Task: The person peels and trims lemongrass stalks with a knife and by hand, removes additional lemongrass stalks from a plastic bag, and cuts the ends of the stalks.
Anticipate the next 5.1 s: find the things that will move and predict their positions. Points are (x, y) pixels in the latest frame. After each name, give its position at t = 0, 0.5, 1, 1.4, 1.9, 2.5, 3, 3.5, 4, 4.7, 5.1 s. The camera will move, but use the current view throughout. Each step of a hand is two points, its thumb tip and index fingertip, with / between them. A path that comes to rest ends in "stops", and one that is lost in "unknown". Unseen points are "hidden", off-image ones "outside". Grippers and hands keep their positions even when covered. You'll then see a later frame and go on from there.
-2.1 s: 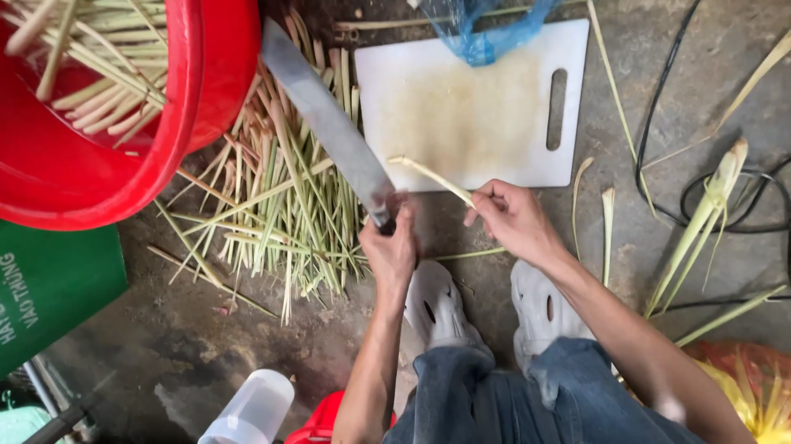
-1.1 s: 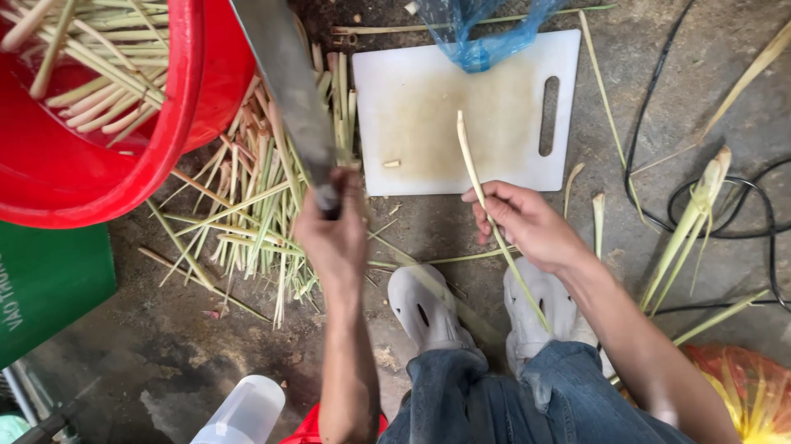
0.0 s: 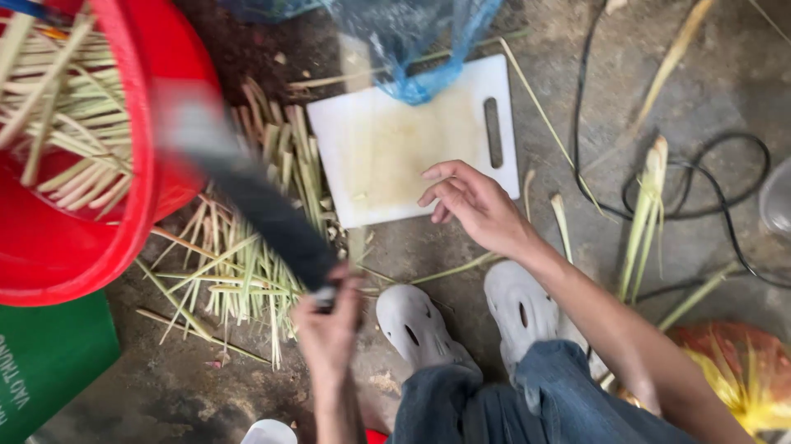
large kitchen knife: (266, 216) (88, 291) (447, 209) (287, 268) (430, 200) (400, 194) (434, 199) (408, 186) (320, 194) (337, 190) (301, 207)
short pale lemongrass piece: (562, 228) (586, 246) (495, 221) hidden hidden hidden hidden hidden hidden hidden hidden
thick lemongrass stalk: (645, 210) (645, 210) (645, 210) (645, 210) (645, 210) (645, 210) (621, 179) (515, 256) (432, 255) (451, 176) (472, 174)
left hand: (349, 279)/(352, 275) (136, 257)/(156, 242) (473, 283)/(475, 284) (299, 334)/(279, 329) (425, 286)/(417, 275) (405, 277)/(401, 271) (437, 279)/(429, 272) (440, 277)/(439, 263) (366, 256)/(366, 253) (351, 260)/(350, 249) (324, 280)/(330, 277)
right hand: (443, 189)/(431, 182) (580, 251)/(600, 246) (498, 241)/(496, 234) (588, 281)/(628, 261) (646, 236)/(674, 209) (701, 240)/(730, 217) (623, 230)/(648, 217) (543, 287)/(536, 277) (439, 281)/(437, 269) (444, 195)/(443, 176) (471, 199)/(468, 181)

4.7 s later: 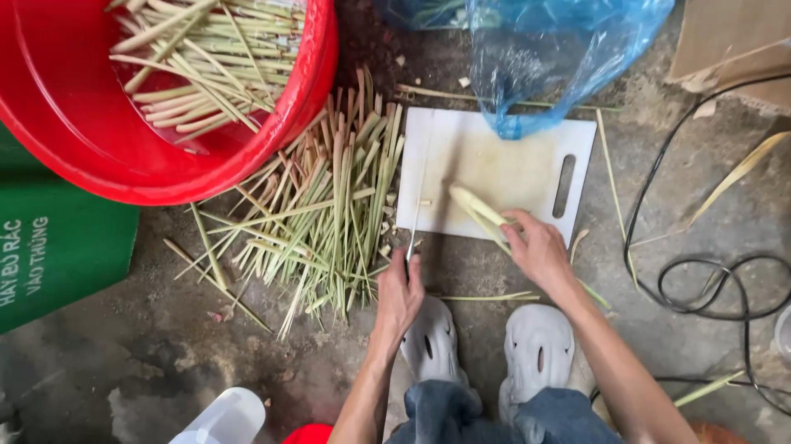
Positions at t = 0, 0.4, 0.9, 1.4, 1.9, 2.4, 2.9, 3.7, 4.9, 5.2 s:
large kitchen knife: (420, 197) (371, 206) (409, 204) (426, 194) (422, 190) (414, 184) (427, 190) (378, 157) (413, 144) (388, 141)
thick lemongrass stalk: (497, 222) (498, 218) (470, 224) (476, 219) (476, 215) (474, 210) (474, 210) (482, 218) (489, 226) (499, 221)
left hand: (414, 258)/(412, 250) (372, 275)/(373, 275) (401, 264)/(403, 266) (412, 257)/(407, 252) (410, 250)/(414, 261) (402, 246)/(405, 258) (413, 246)/(410, 260) (421, 233)/(419, 227) (474, 225)/(467, 224) (442, 218)/(437, 225)
right hand: (505, 228)/(506, 214) (526, 238)/(525, 224) (484, 242)/(478, 226) (482, 236)/(482, 227) (480, 232)/(481, 225) (480, 230)/(482, 223) (480, 231)/(481, 224) (493, 245)/(492, 235) (491, 237)/(490, 251) (502, 218)/(483, 236)

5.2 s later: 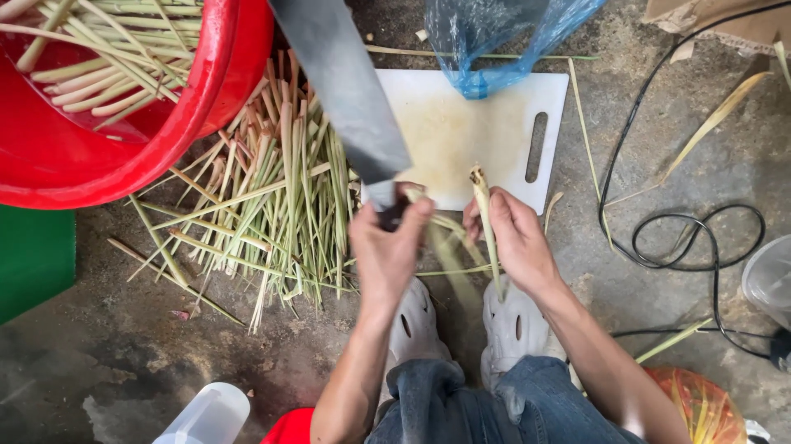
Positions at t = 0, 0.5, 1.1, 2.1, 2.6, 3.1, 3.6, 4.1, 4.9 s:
large kitchen knife: (352, 105) (371, 105) (426, 113) (410, 112) (416, 114) (406, 119) (262, 100) (447, 165) (390, 136)
thick lemongrass stalk: (487, 228) (489, 236) (480, 227) (477, 222) (483, 244) (483, 237) (515, 234) (476, 202) (452, 198)
left hand: (423, 199)/(418, 206) (428, 213)/(425, 192) (471, 213)/(474, 220) (465, 207)/(464, 208) (471, 209)/(468, 210) (470, 208)/(465, 216) (308, 183)/(294, 180) (409, 237)/(415, 239) (384, 234)/(388, 232)
right hand: (495, 194)/(473, 214) (498, 222)/(469, 215) (479, 237)/(486, 236) (473, 222)/(472, 216) (483, 218)/(466, 213) (475, 221)/(479, 207) (498, 211)/(502, 197) (469, 201)/(469, 185) (440, 189)/(447, 193)

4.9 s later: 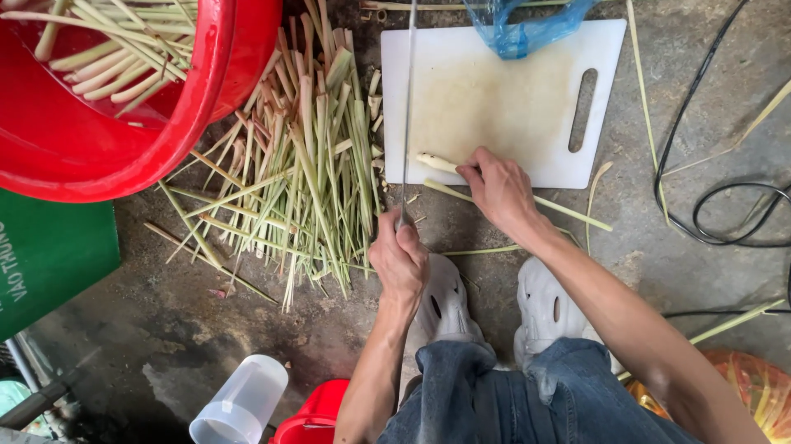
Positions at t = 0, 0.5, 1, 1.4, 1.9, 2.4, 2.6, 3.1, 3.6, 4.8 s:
large kitchen knife: (409, 111) (387, 130) (288, 107) (16, 287) (390, 178) (334, 189) (294, 226) (366, 189) (414, 196) hidden
thick lemongrass stalk: (476, 176) (485, 172) (482, 195) hidden hidden hidden hidden hidden hidden hidden
peeled lemongrass leaf: (457, 194) (457, 194) (457, 194) (457, 194) (457, 194) (399, 204) (361, 214) hidden hidden hidden
blue plastic bag: (525, 22) (525, 22) (525, 22) (525, 22) (525, 22) (525, 22) (525, 22) (525, 22) (525, 22) outside
pile of lemongrass peelings: (303, 173) (303, 173) (303, 173) (303, 173) (303, 173) (268, 214) (241, 232) (283, 185) stops
left hand: (403, 217)/(408, 214) (401, 218)/(406, 220) (381, 221)/(394, 218) (242, 318)/(265, 303) (390, 246)/(396, 245) (347, 252)/(355, 256) (328, 298)/(339, 295) (372, 284)/(376, 268) (419, 254)/(398, 235) outside
right hand: (463, 168)/(471, 172) (483, 176)/(487, 168) (468, 171)/(459, 136) outside (455, 217)/(461, 193) (414, 226)/(412, 219) (369, 228)/(369, 222) (397, 196)/(390, 176) (538, 45)/outside outside

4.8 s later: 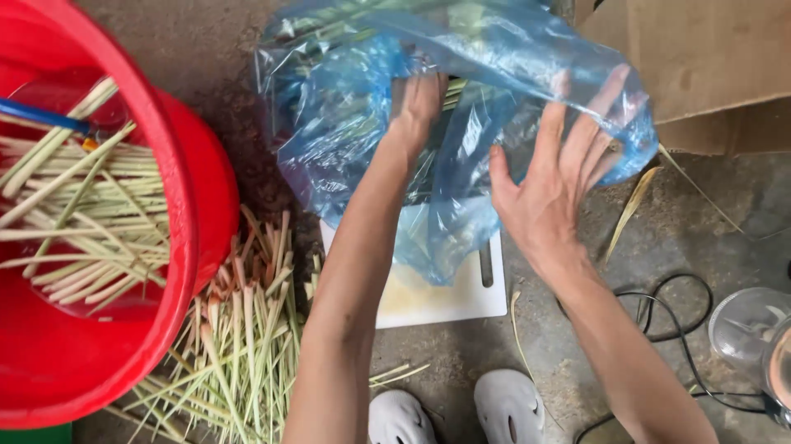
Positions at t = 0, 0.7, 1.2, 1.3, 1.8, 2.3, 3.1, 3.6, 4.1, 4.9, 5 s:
blue plastic bag: (451, 123) (404, 109) (426, 141) (427, 144) (427, 143) (437, 127) (436, 124) (404, 138) stops
large bunch of lemongrass stalks: (451, 92) (422, 79) (420, 99) (427, 97) (428, 94) (439, 84) (436, 82) (428, 132) (449, 168) (596, 337) (598, 328)
left hand: (415, 76)/(411, 53) (443, 52)/(442, 24) (448, 106)/(453, 79) (462, 114)/(470, 82) (473, 122)/(488, 84) (466, 88)/(481, 63) (464, 89)/(486, 67) (453, 160)/(450, 105) unknown
right hand: (495, 155)/(555, 87) (455, 141)/(442, 104) (513, 119)/(559, 72) (517, 126)/(563, 72) (546, 73)/(557, 35) (544, 28)/(548, 17) (507, 71)/(504, 52) (582, 43)/(539, 22) (421, 279)/(455, 125) (573, 356)/(639, 325) (562, 325)/(606, 289)

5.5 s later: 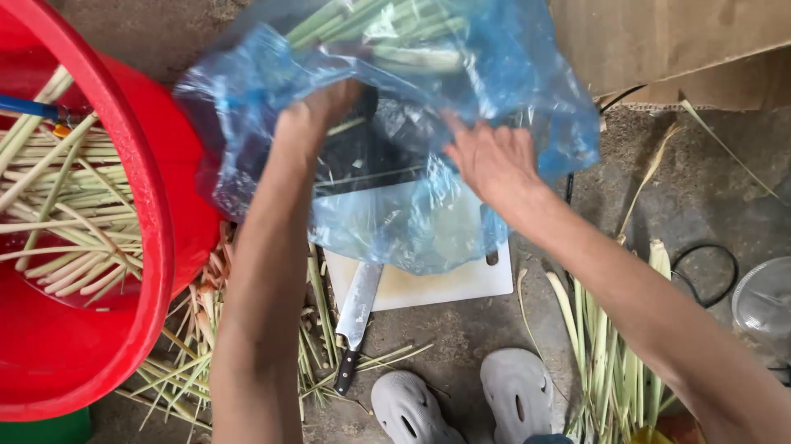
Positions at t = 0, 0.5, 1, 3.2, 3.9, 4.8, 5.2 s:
large kitchen knife: (357, 311) (357, 311) (357, 311) (357, 311) (357, 311) (357, 311) (354, 274)
blue plastic bag: (395, 123) (378, 120) (396, 125) (431, 137) (324, 105) (368, 126) (368, 126)
small bunch of lemongrass stalks: (346, 123) hidden hidden (190, 153) (402, 339) (574, 323) (574, 323)
left hand: (356, 72)/(353, 65) (351, 42)/(338, 14) (369, 38)/(360, 14) (77, 110)/(92, 118) (380, 388)/(384, 348) (463, 344)/(473, 325) (370, 339)/(347, 327)
right hand: (445, 145)/(445, 95) (415, 155)/(410, 112) (420, 151)/(410, 119) (401, 232)/(380, 199) (349, 90)/(359, 71) (577, 328)/(590, 330) (556, 361)/(580, 369)

